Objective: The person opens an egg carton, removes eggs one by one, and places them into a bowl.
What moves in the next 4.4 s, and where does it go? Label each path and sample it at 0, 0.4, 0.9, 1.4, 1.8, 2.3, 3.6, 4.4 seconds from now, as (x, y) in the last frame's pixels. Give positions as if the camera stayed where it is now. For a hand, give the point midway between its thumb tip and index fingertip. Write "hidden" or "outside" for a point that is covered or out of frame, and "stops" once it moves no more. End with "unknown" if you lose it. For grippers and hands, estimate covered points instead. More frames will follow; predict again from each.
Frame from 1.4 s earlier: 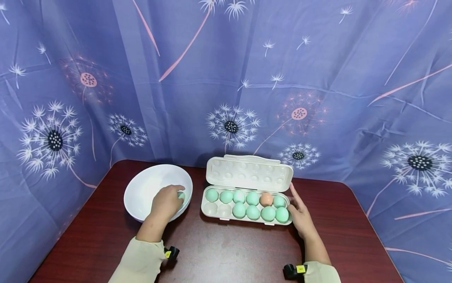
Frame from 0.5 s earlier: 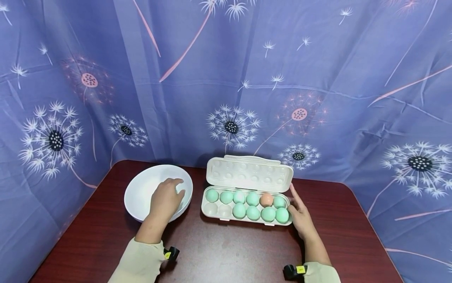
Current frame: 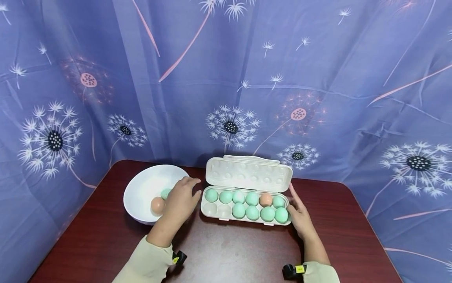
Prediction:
mint green egg: (212, 195) (212, 195) (213, 196) (213, 196) (213, 196) (214, 196) (214, 193) (201, 183)
left hand: (202, 185) (215, 192) (220, 196) (217, 197) (216, 196) (217, 197) (219, 193) (205, 181)

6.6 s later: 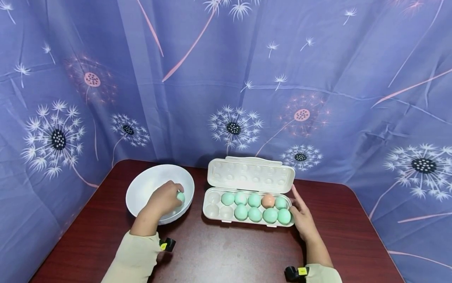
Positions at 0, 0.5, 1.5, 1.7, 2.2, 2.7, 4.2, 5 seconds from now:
left hand: (183, 199) (184, 200) (186, 197) (186, 198) (187, 196) (194, 183) (227, 200) (235, 200)

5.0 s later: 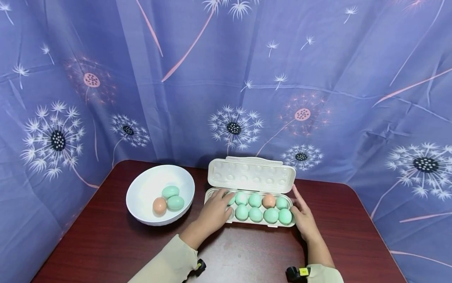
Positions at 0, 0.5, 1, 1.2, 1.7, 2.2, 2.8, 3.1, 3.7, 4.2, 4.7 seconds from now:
mint green egg: (230, 198) (230, 197) (231, 196) (230, 197) (228, 191) (223, 184) (205, 173) (193, 169) (178, 170) (181, 178) (185, 183)
left hand: (235, 200) (236, 197) (236, 196) (236, 196) (233, 190) (228, 182) (210, 171) (199, 167) (183, 168) (186, 176) (188, 182)

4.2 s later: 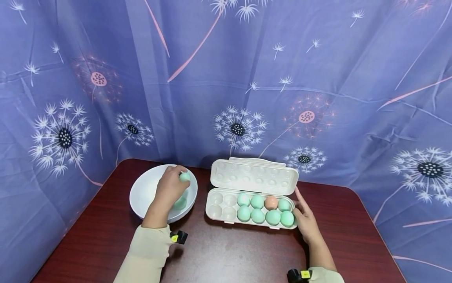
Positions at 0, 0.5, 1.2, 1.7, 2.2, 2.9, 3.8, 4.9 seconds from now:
mint green egg: (184, 178) (188, 183) (189, 186) (189, 189) (189, 189) hidden (181, 195) (181, 195)
left hand: (189, 176) (191, 182) (191, 187) (191, 188) (191, 188) (198, 171) (231, 189) (251, 213)

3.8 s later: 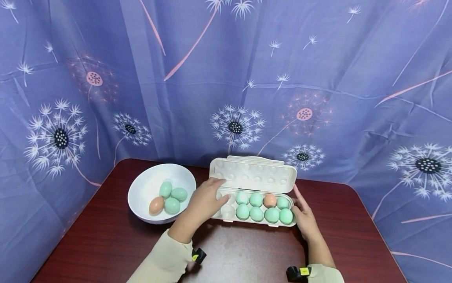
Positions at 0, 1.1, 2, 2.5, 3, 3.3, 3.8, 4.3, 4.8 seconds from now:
mint green egg: (242, 211) (242, 211) (243, 212) (243, 212) (240, 203) (234, 196) (219, 183) (202, 180) (182, 185)
left hand: (230, 188) (250, 211) (248, 211) (248, 211) (244, 204) (239, 196) (224, 182) (206, 178) (187, 183)

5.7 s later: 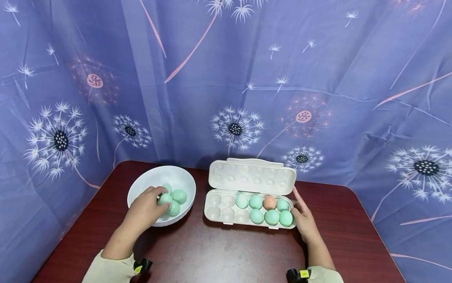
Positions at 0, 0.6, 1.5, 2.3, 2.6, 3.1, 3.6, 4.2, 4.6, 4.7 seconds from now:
mint green egg: (165, 200) (163, 204) (164, 209) (166, 209) (166, 209) (165, 210) (162, 212) stops
left hand: (169, 199) (168, 203) (168, 210) (170, 208) (170, 209) (170, 206) (172, 199) (192, 192) (206, 194) (211, 195)

